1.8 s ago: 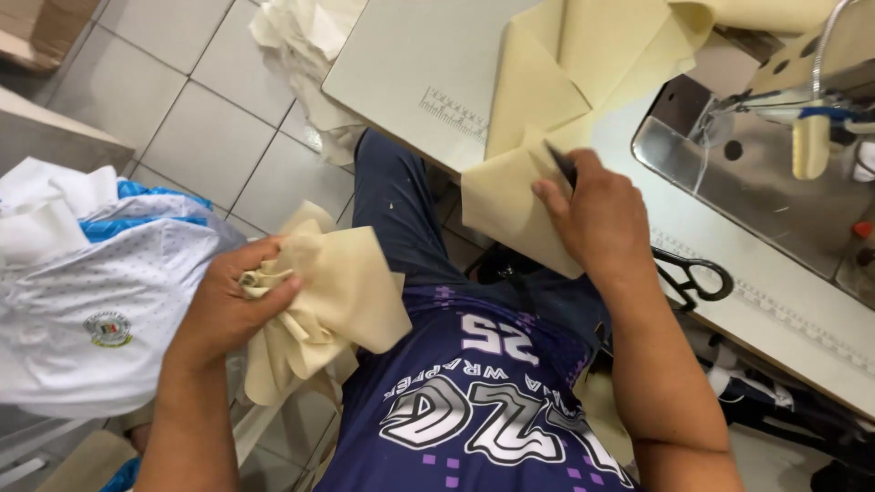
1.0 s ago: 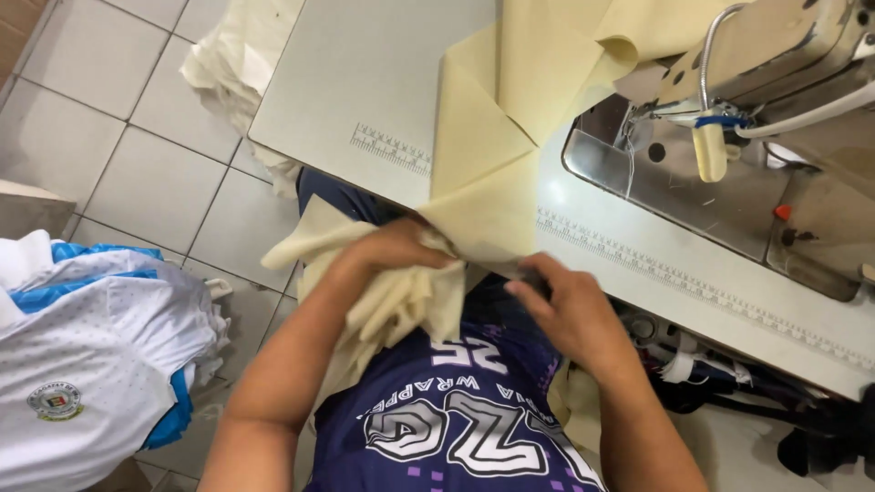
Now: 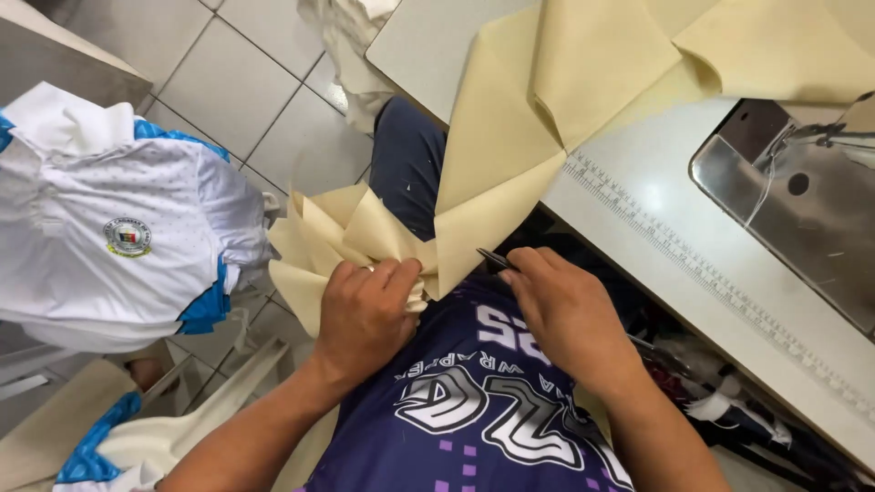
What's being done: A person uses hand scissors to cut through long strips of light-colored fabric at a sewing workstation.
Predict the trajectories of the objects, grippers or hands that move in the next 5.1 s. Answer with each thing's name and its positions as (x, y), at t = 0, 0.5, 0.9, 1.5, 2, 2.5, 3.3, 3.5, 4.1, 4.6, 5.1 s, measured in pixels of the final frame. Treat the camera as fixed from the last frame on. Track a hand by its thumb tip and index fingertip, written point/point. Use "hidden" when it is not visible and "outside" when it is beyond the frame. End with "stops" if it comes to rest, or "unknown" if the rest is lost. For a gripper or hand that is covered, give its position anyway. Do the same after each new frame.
black scissors: (500, 261) (511, 253) (492, 262) (595, 214) (592, 232) (410, 260) (443, 299) (484, 285) (458, 259) (508, 282) (480, 253)
bunch of cream fabric pieces: (349, 253) (366, 248) (368, 241) (393, 235) (415, 147) (303, 317) (417, 221) (421, 225) (403, 275) (439, 264) (399, 284)
chain of cream fabric strips: (561, 102) (570, 113) (571, 110) (608, 77) (629, 38) (530, 129) (620, 133) (633, 138) (644, 135) (659, 125) (626, 138)
left hand: (415, 292)/(416, 270) (435, 288)/(431, 267) (450, 301)/(438, 278) (489, 332)/(422, 294) (565, 189)/(549, 122) (324, 306)/(294, 319) (454, 308)/(413, 307) (447, 289)/(434, 291) (421, 314)/(408, 245) (449, 310)/(457, 285) (396, 354)/(404, 335)
right hand: (510, 277)/(507, 272) (517, 267)/(520, 267) (490, 276)/(495, 265) (600, 232)/(593, 215) (600, 250)/(593, 222) (421, 279)/(422, 257) (451, 314)/(453, 287) (488, 307)/(482, 279) (465, 278)/(473, 261) (514, 305)/(505, 272) (484, 270)/(491, 261)

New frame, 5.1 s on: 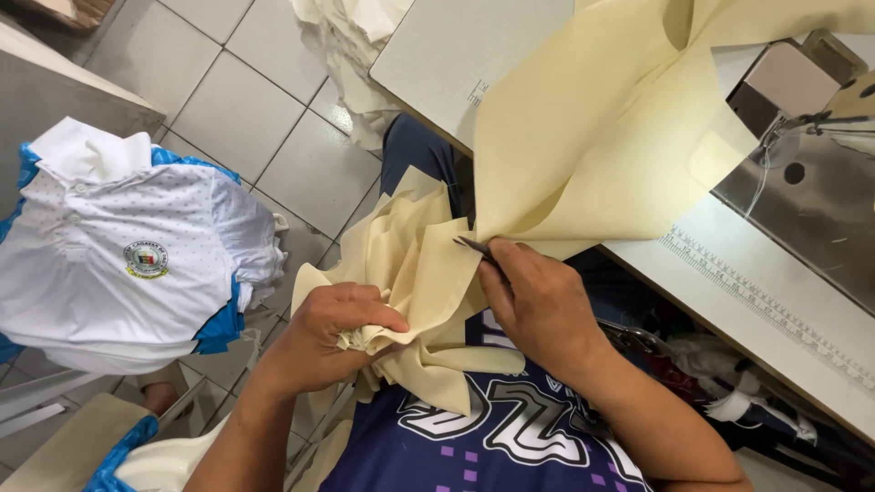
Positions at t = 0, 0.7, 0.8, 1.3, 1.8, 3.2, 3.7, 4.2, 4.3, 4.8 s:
black scissors: (479, 250) (629, 246) (644, 268) outside outside outside outside outside outside (728, 271)
bunch of cream fabric pieces: (403, 287) (346, 351) (392, 335) (588, 421) outside (600, 419) stops
chain of cream fabric strips: (615, 137) (598, 140) (598, 140) (598, 140) (598, 140) (598, 140) (598, 140) (598, 140) (598, 140) (616, 117)
left hand: (402, 349)/(409, 332) (366, 395)/(352, 370) (447, 392)/(440, 365) outside outside unknown
right hand: (484, 266)/(490, 257) (635, 258)/(618, 237) (653, 284)/(629, 257) outside outside outside outside outside/(852, 456) outside/(867, 458) (735, 283)/(706, 277)

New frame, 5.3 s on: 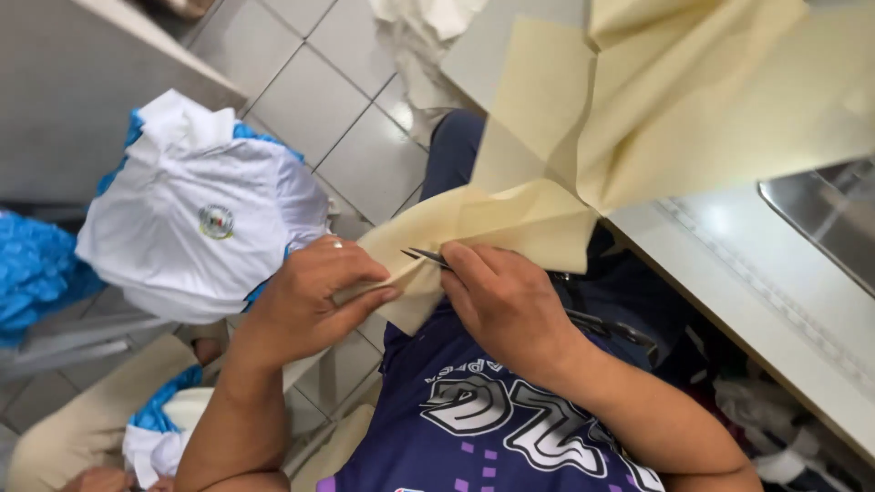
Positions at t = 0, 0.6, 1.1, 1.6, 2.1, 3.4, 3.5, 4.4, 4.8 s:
black scissors: (433, 257) (515, 257) (657, 264) (636, 247) (452, 252) (646, 261) (654, 204) (492, 196) (478, 213)
chain of cream fabric strips: (615, 116) (673, 115) (676, 104) (588, 74) (564, 124) (564, 58) (568, 52) (621, 71) (590, 83)
bunch of cream fabric pieces: (403, 260) (464, 238) (488, 227) (431, 196) (400, 238) (497, 197) (499, 194) (390, 245) (367, 274)
left hand: (395, 288)/(392, 286) (443, 278)/(452, 276) (609, 241)/(576, 211) (434, 164)/(423, 167) (413, 269)/(399, 276) (577, 181)/(565, 124) (573, 185)/(567, 122) (386, 270)/(357, 266) (363, 295)/(333, 293)
right hand: (442, 274)/(447, 257) (517, 276)/(518, 255) (664, 278)/(646, 265) (651, 260)/(617, 252) (463, 265)/(462, 248) (638, 280)/(630, 270) (655, 224)/(657, 227) (491, 215)/(505, 201) (482, 232)/(492, 219)

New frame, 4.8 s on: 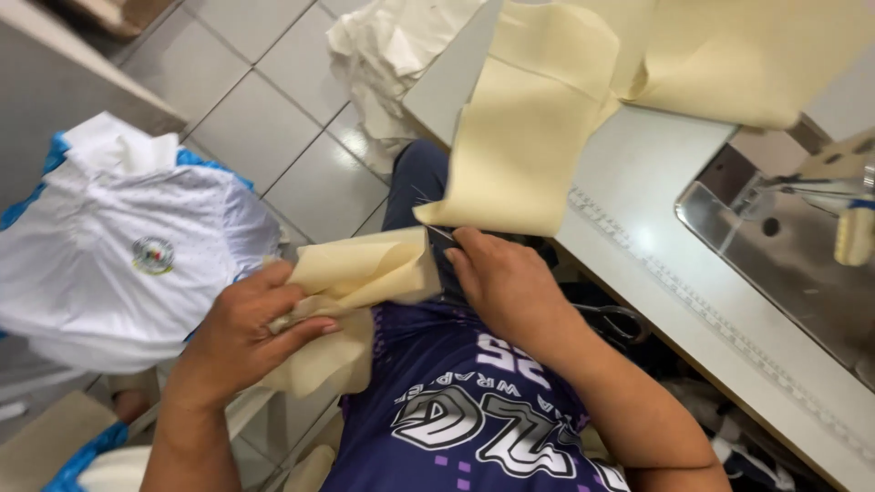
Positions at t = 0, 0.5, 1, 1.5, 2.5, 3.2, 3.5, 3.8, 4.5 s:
black scissors: (446, 238) (492, 252) (604, 274) (613, 280) (592, 242) (486, 241) (460, 252) (545, 250) (482, 266)
chain of cream fabric strips: (540, 123) (601, 114) (655, 107) (646, 112) (543, 19) (594, 90) (590, 104) (606, 92) (570, 156)
bunch of cream fabric pieces: (342, 301) (328, 241) (441, 266) (385, 277) (370, 114) (416, 276) (413, 290) (420, 244) (362, 272)
left hand: (338, 323)/(307, 322) (312, 194)/(315, 169) (523, 263)/(471, 211) (416, 257)/(419, 231) (470, 128)/(448, 99) (435, 256)/(424, 259) (449, 282)/(434, 285) (493, 234)/(458, 216) (379, 286)/(388, 269)
right hand: (450, 256)/(458, 243) (503, 264)/(502, 270) (606, 287)/(592, 292) (624, 282)/(604, 297) (570, 247)/(570, 244) (489, 258)/(498, 258) (465, 264)/(471, 260) (542, 261)/(537, 251) (488, 276)/(493, 264)

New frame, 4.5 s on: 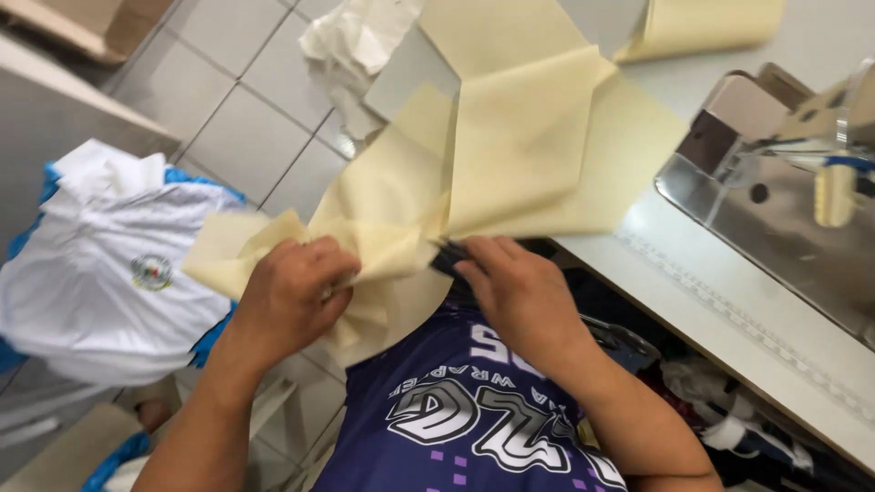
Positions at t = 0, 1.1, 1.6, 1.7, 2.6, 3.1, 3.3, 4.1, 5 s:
black scissors: (451, 258) (484, 148) (523, 152) (524, 160) (440, 247) (613, 232) (541, 233) (574, 209) (592, 245)
chain of cream fabric strips: (533, 137) (495, 90) (485, 91) (483, 85) (511, 135) (643, 55) (589, 75) (540, 138) (548, 192)
bunch of cream fabric pieces: (335, 273) (377, 233) (330, 138) (341, 136) (332, 235) (415, 187) (380, 214) (384, 273) (421, 292)
left hand: (355, 286)/(360, 268) (468, 182)/(430, 121) (425, 157)/(457, 138) (461, 181)/(457, 138) (400, 274)/(381, 278) (536, 182)/(521, 143) (458, 218)/(445, 209) (361, 256)/(366, 245) (521, 281)/(521, 257)
right hand: (458, 268)/(463, 255) (477, 160)/(475, 121) (530, 164)/(535, 145) (529, 177)/(534, 176) (446, 265)/(449, 252) (605, 243)/(608, 229) (537, 253)/(542, 236) (564, 217)/(576, 212) (572, 255)/(586, 234)

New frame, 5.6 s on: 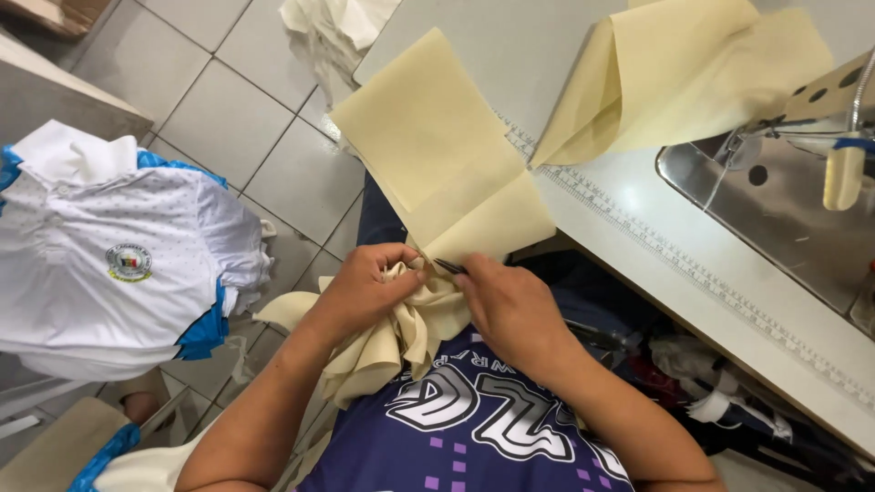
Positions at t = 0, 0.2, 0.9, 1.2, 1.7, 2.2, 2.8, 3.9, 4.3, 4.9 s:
black scissors: (451, 268) (431, 270) (451, 271) (563, 188) (474, 197) (442, 245) (587, 99) (592, 273) (475, 262) (466, 264)
chain of cream fabric strips: (492, 171) (484, 177) (598, 118) (659, 88) (633, 112) (586, 144) (585, 106) (565, 148) (557, 152) (561, 156)
bunch of cream fabric pieces: (390, 328) (373, 333) (389, 323) (366, 230) (398, 245) (371, 283) (398, 281) (355, 239) (321, 269) (345, 274)
left hand: (429, 279)/(433, 272) (417, 285)/(423, 286) (420, 288)/(420, 287) (512, 226)/(445, 203) (449, 238)/(427, 250) (400, 301)/(370, 321) (387, 278)/(355, 295) (394, 289)/(385, 301) (355, 310)/(338, 333) (373, 318)/(353, 336)
right hand: (459, 282)/(468, 280) (441, 282)/(446, 280) (464, 283)/(461, 267) (561, 205)/(564, 194) (471, 215)/(478, 201) (449, 262)/(447, 254) (555, 123)/(584, 94) (562, 281)/(576, 267) (481, 275)/(504, 290) (469, 280)/(476, 268)

